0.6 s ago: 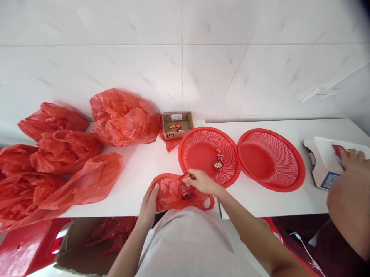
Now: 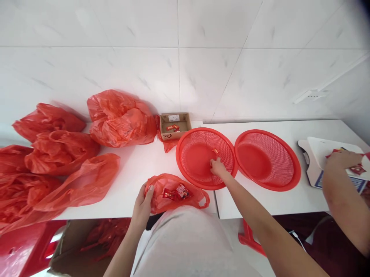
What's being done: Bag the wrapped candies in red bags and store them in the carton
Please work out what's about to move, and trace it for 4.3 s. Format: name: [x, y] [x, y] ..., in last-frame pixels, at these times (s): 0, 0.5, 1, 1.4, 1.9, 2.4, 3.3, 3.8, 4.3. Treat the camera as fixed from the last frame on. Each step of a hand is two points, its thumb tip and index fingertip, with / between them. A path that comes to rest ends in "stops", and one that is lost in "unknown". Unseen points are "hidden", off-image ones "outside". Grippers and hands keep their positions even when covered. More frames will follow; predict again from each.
red plastic bag: [174, 193] [174, 193] [168, 194] [171, 194] [172, 193] [171, 191] [164, 197] [131, 217] [147, 224]
red and white wrapped candies: [214, 164] [183, 182] [177, 189] [171, 194] [171, 194] [171, 194] [171, 194] hidden hidden
small orange-red wrapped candy: [215, 152] [215, 152] [215, 152] [215, 152] [215, 152] [205, 159] hidden hidden hidden
small orange-red wrapped candy: hidden [213, 175] [213, 175] [213, 175] [212, 173] [207, 161] hidden hidden hidden
left hand: [153, 185]/[155, 180] [153, 183]/[155, 178] [148, 186]/[150, 181] [146, 186]/[148, 181] [149, 184]/[151, 181] [149, 182]/[151, 179] [136, 204]/[133, 211] [77, 228]/[86, 223] [161, 210]/[161, 214]
right hand: [209, 168]/[210, 164] [184, 184]/[186, 182] [176, 180]/[172, 176] [183, 168]/[176, 166] [208, 170]/[209, 167] [205, 161]/[204, 158] [198, 205]/[191, 200] [179, 202]/[176, 203] [142, 241]/[136, 227]

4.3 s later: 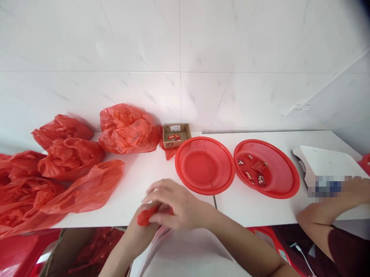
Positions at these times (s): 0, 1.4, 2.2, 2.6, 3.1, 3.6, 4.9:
red plastic bag: [153, 213] [169, 207] [174, 199] [180, 203] [164, 185] [169, 206] [109, 243]
left hand: [165, 204]/[164, 209] [158, 197]/[165, 190] [162, 199]/[173, 211] [178, 194]/[181, 203] [169, 192]/[169, 190] [161, 188]/[162, 186] [95, 261]/[88, 266]
right hand: [150, 223]/[145, 211] [167, 195]/[161, 197] [183, 165]/[185, 173] [171, 179]/[171, 185] [173, 187]/[180, 198] [169, 193]/[168, 186] [167, 197]/[167, 200]

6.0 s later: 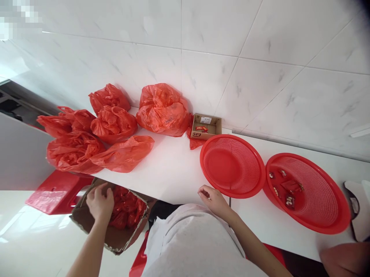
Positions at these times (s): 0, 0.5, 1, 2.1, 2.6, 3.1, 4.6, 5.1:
red plastic bag: [124, 154] [126, 152] [134, 153] [139, 153] [139, 153] [144, 146] [189, 172] [198, 174]
red plastic basket: [308, 193] [308, 193] [308, 193] [225, 158] [237, 169] [244, 167] stops
dark red wrapped candies: [274, 184] [274, 184] [274, 184] [274, 184] [274, 184] [274, 184] [229, 164] [192, 168]
left hand: [109, 190]/[105, 185] [134, 165]/[129, 159] [140, 167]/[133, 161] [204, 181]/[203, 175] unknown
right hand: [201, 193]/[199, 197] [213, 194]/[212, 197] [278, 201]/[276, 207] [249, 189]/[243, 184] [245, 193]/[245, 192] [235, 196]/[229, 199] [228, 160]/[225, 161] [190, 166]/[187, 168]

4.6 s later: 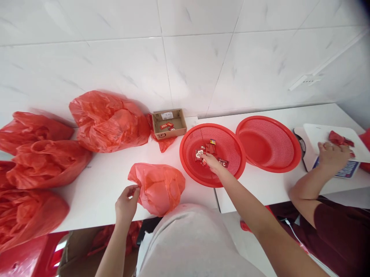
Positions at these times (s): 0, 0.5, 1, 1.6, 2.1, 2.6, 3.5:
red plastic bag: [157, 188] [164, 189] [169, 189] [169, 188] [169, 186] [168, 186] [166, 185]
dark red wrapped candies: [201, 156] [162, 179] [167, 187] stops
red and white wrapped candies: [223, 162] [223, 162] [223, 162] [211, 165] [158, 184] stops
red and yellow wrapped candies: [210, 146] [210, 146] [210, 146] [210, 146] [210, 146] [207, 147] [169, 195]
left hand: [140, 188]/[138, 188] [139, 190]/[138, 191] [145, 189]/[142, 186] [148, 189]/[147, 186] [146, 187]/[143, 180] stops
right hand: [197, 153]/[196, 155] [158, 179]/[156, 182] [206, 154]/[203, 150] [208, 167]/[210, 167] [178, 171]/[174, 169] [203, 149]/[204, 144] [196, 153]/[195, 146]

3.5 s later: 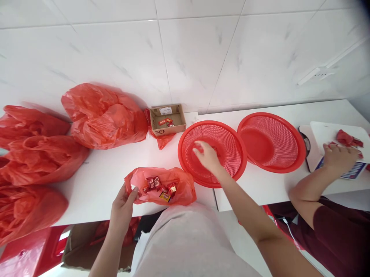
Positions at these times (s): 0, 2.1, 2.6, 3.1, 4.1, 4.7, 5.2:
red plastic bag: [161, 186] [128, 234] [151, 239] [155, 221] [165, 195] [160, 212] [165, 217]
left hand: [139, 187]/[137, 180] [72, 246]/[79, 239] unknown
right hand: [194, 151]/[193, 145] [182, 191]/[175, 193] [140, 252]/[125, 255] [162, 238]/[151, 236] [180, 162]/[185, 171] [152, 214]/[158, 211] [165, 195]/[166, 192]

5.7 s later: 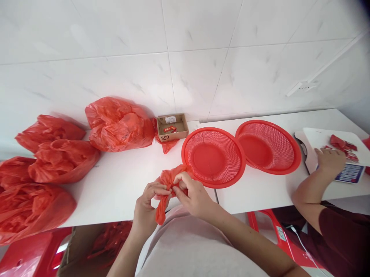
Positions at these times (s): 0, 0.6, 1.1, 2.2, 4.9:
red plastic bag: [168, 187] [170, 200] [170, 204] [164, 196] [93, 257]
left hand: [169, 197]/[169, 195] [164, 198]/[161, 194] [163, 193]/[163, 188] [148, 194]/[152, 189] [17, 241]/[14, 240]
right hand: [176, 189]/[175, 187] [174, 197]/[172, 195] [169, 193]/[168, 192] [174, 192]/[175, 197] [170, 200]/[170, 201]

